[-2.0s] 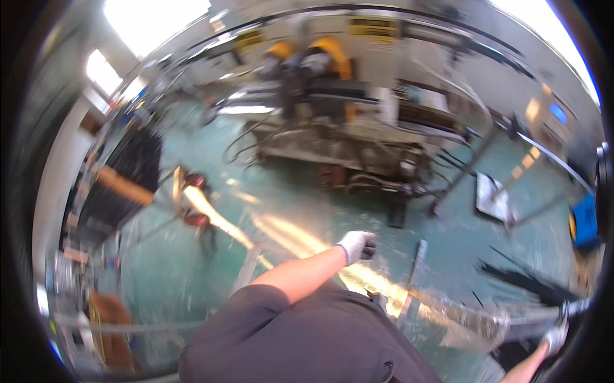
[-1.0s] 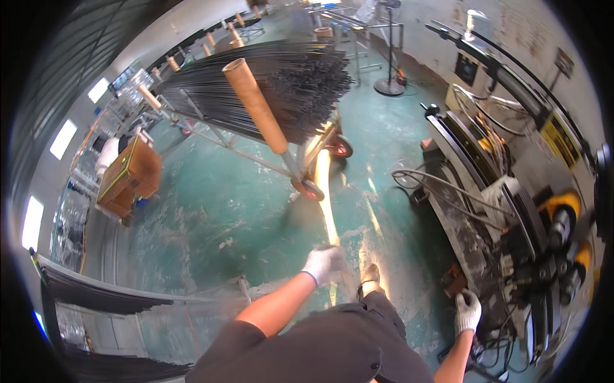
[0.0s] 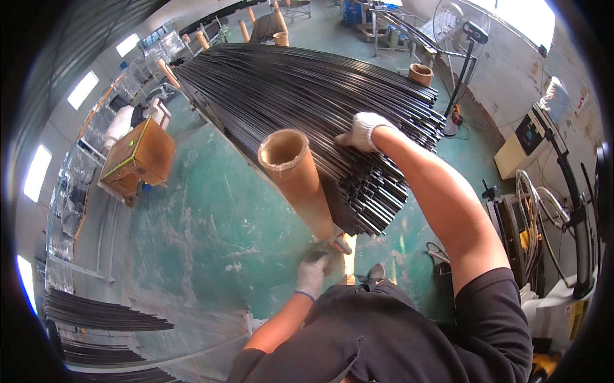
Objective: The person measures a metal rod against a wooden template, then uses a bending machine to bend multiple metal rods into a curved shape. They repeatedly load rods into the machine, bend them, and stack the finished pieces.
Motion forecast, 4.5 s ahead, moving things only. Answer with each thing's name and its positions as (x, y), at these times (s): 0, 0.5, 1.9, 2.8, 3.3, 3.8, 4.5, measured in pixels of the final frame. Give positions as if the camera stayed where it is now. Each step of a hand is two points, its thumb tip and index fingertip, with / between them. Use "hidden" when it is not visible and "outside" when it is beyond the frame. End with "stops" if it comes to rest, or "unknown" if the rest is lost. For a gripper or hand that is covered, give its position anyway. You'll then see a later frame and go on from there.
bundle of black metal tubes: hidden hidden (467, 346) outside (514, 379) (512, 369) outside
left hand: (327, 256)/(327, 252) (330, 243)/(330, 241) (412, 215)/(420, 215) (539, 281)/(541, 279) (536, 271)/(532, 280) (531, 294)/(528, 299) (535, 275)/(531, 280)
right hand: (337, 141)/(360, 138) (361, 130)/(371, 131) outside unknown

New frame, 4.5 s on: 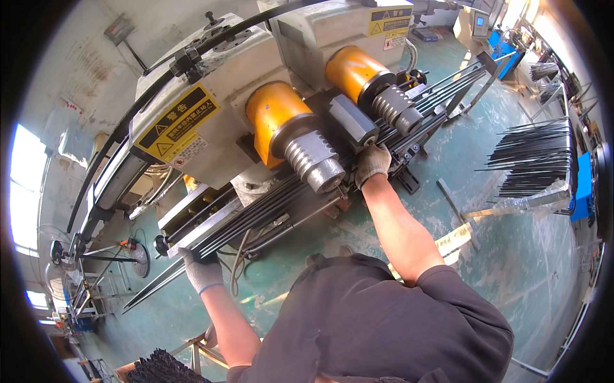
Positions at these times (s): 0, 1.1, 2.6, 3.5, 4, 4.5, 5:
bundle of black metal tubes: (347, 158) (311, 179) (254, 215) (349, 152) stops
left hand: (177, 251)/(188, 239) (205, 242)/(219, 225) (137, 301)/(135, 294) (145, 314)/(151, 302) (272, 281)/(268, 274) (256, 273)/(261, 267) (231, 276)/(235, 270)
right hand: (369, 134)/(361, 138) (384, 153)/(380, 144) (356, 231)/(356, 234) (339, 238)/(343, 244) (377, 222)/(378, 214) (392, 254)/(397, 256) (433, 192)/(436, 191)

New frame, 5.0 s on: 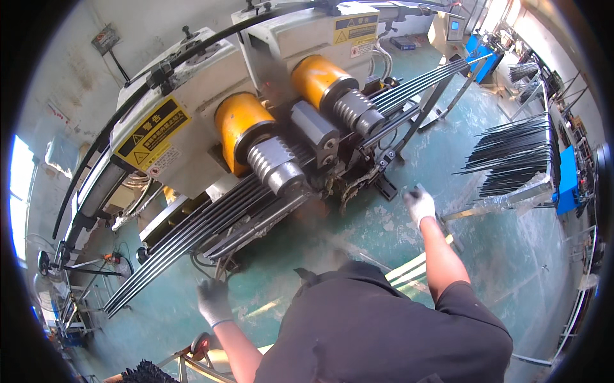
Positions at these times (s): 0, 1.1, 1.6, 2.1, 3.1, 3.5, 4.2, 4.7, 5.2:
bundle of black metal tubes: (312, 158) (312, 158) (290, 160) (289, 159) (302, 156) (309, 158) (298, 167) (301, 171) (404, 140)
right hand: (403, 194)/(406, 193) (415, 8)/outside (385, 3)/outside (372, 18)/(383, 4) (360, 25)/(369, 13) (354, 26)/(363, 15) (337, 28)/(345, 17) (325, 34)/(332, 23) (332, 83)/(333, 69)

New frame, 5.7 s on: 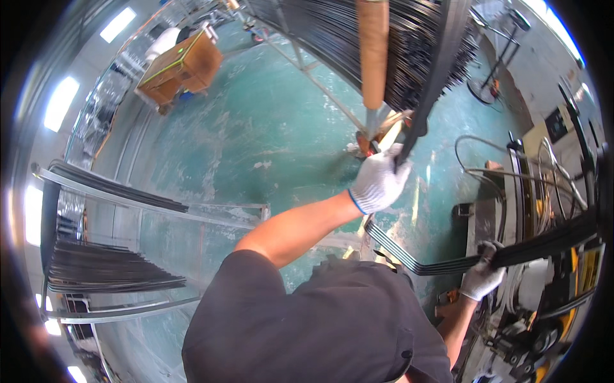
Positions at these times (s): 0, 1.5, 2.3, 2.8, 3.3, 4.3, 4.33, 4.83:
bundle of black metal tubes: (393, 249) (213, 87) (217, 67) (227, 68) (224, 63) (220, 61) stops
left hand: (405, 163)/(404, 155) (190, 81)/(188, 82) (199, 63)/(200, 64) (209, 67)/(210, 67) (206, 62)/(206, 63) stops
right hand: (491, 245)/(489, 243) (236, 64)/(241, 65) (239, 62)/(242, 63) (243, 71)/(246, 72) (237, 69)/(242, 68) (235, 63)/(237, 64) stops

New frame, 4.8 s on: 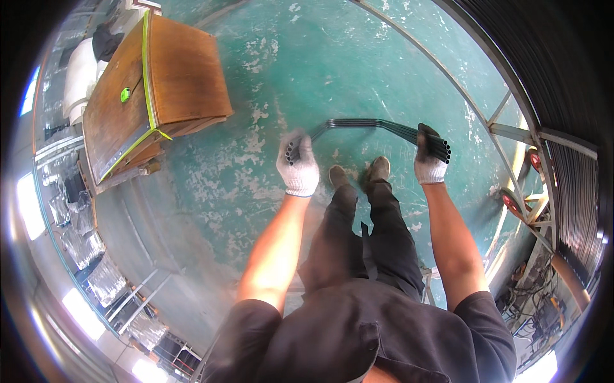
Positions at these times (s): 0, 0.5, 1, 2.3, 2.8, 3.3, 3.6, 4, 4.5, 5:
bundle of black metal tubes: (353, 123) (366, 121) (366, 121) (367, 120) (364, 120) (363, 119) (364, 120) (366, 120) (370, 123) (375, 128)
single black metal tube: hidden hidden hidden hidden hidden hidden hidden hidden (369, 128) (410, 154)
left hand: (305, 138)/(301, 132) (298, 130)/(296, 124) (299, 131)/(296, 126) (299, 132)/(296, 126) (306, 137)/(298, 132) (281, 138)/(287, 127) (286, 136)/(289, 128) (286, 134)/(288, 126) (282, 130)/(285, 124) (281, 127)/(285, 121)
right hand: (420, 134)/(421, 127) (417, 131)/(419, 122) (416, 130)/(417, 122) (414, 131)/(418, 121) (416, 132)/(419, 123) (421, 130)/(418, 123) (415, 132)/(419, 122) (412, 134)/(418, 123) (420, 150)/(431, 140) (483, 193)/(478, 190)

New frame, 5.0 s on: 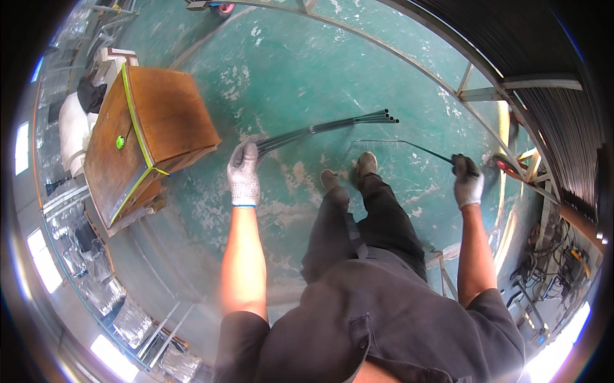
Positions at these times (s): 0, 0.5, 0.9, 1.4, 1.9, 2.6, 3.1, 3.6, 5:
bundle of black metal tubes: (332, 125) (328, 133) (321, 137) (318, 128) (319, 110) (318, 118) (325, 120) (323, 118) (311, 125)
single black metal tube: (379, 141) (399, 156) (334, 148) (323, 132) (324, 117) (325, 124) hidden hidden hidden
left hand: (251, 144)/(255, 138) (252, 138)/(256, 133) (256, 139)/(260, 134) (257, 141)/(260, 137) (249, 133)/(253, 131) (251, 130)/(256, 127) (251, 132)/(255, 129) (249, 132)/(254, 128) (281, 140)/(268, 135)
right hand: (459, 159)/(455, 158) (474, 205)/(465, 205) (345, 186)/(346, 183) (283, 174)/(290, 175) (274, 173)/(280, 162) (382, 119)/(391, 116) (376, 112)/(381, 112) (376, 109)/(381, 103) (382, 110)/(382, 102)

